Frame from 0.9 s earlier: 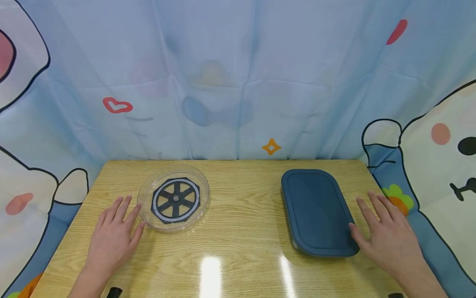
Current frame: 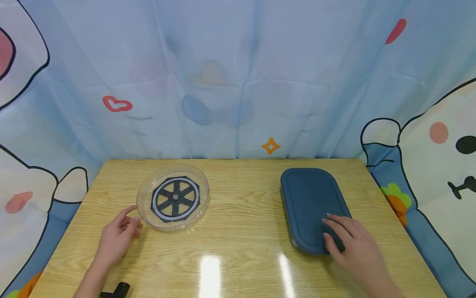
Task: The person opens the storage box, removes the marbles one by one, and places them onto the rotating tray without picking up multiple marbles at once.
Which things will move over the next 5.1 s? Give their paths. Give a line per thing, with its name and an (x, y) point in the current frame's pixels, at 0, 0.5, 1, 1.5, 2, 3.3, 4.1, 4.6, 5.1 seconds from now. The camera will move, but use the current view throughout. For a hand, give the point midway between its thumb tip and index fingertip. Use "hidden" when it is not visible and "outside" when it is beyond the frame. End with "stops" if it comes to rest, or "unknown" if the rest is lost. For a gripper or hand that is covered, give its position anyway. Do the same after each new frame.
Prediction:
dark blue storage box: (315, 215) (315, 215) (315, 214) (308, 213) (299, 211) (281, 207) stops
dark blue box lid: (318, 211) (318, 211) (318, 210) (311, 209) (301, 207) (282, 203) (287, 201) (305, 183) (341, 191)
left hand: (156, 208) (163, 206) (164, 207) stops
right hand: (334, 225) (309, 237) (306, 235) (299, 234) (289, 231) (271, 231) (281, 224) (332, 202) (392, 194)

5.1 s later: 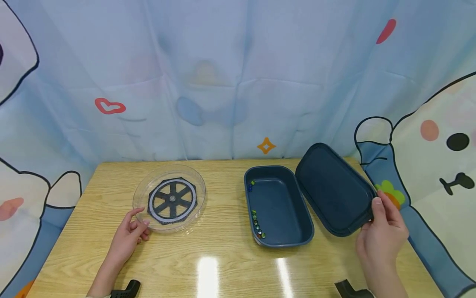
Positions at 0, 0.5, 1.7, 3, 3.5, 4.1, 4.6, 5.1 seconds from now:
dark blue box lid: (336, 190) (340, 197) (335, 206) stops
blue marble: (250, 189) (250, 189) (250, 189) hidden (251, 193) (251, 192) (250, 175) (211, 177)
right hand: (386, 192) (391, 207) (363, 191) (265, 187) (262, 190) (263, 188) (261, 176) (224, 178)

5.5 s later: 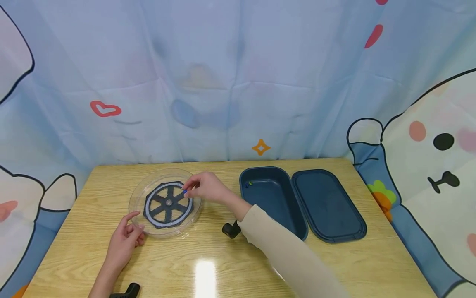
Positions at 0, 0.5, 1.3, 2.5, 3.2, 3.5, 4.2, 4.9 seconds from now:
blue marble: (184, 191) (177, 225) stops
yellow-green marble: (251, 184) (251, 184) (251, 184) (251, 185) (253, 184) (255, 181) (239, 170) (184, 198)
right hand: (199, 191) (201, 192) (254, 169) (261, 182) (264, 182) (266, 179) (250, 171) (200, 199)

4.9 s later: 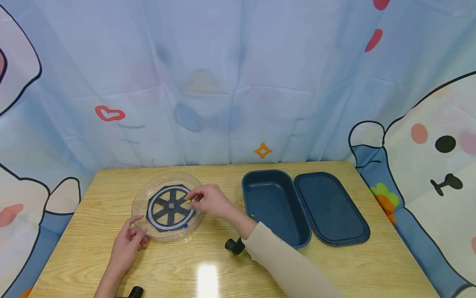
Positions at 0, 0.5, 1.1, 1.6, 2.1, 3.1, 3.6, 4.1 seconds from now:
yellow-green marble: (187, 200) (186, 219) stops
blue marble: (250, 188) (250, 188) hidden hidden hidden (252, 191) (253, 181) (227, 182)
right hand: (203, 201) (207, 199) (243, 177) (259, 179) (261, 187) (263, 187) (263, 181) (239, 182)

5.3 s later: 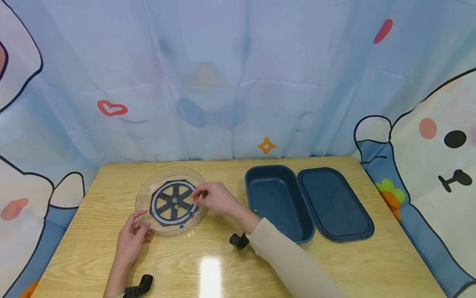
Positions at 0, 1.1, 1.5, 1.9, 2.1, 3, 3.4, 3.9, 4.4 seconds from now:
yellow-green marble: (255, 211) (255, 211) (255, 211) (256, 212) (255, 212) (256, 207) (257, 202) (251, 197) (226, 197)
right hand: (208, 198) (266, 191) (270, 206) (269, 210) (269, 210) (269, 206) (270, 202) (263, 197) (240, 196)

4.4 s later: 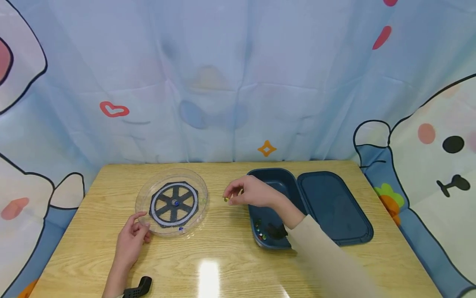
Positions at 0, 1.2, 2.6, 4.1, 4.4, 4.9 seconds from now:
yellow-green marble: (226, 199) (190, 199) (165, 223) stops
green marble: (259, 221) (259, 221) (259, 221) (259, 220) (259, 218) (260, 208)
right hand: (239, 198) (203, 199) (241, 188) (272, 219) (272, 217) (272, 206)

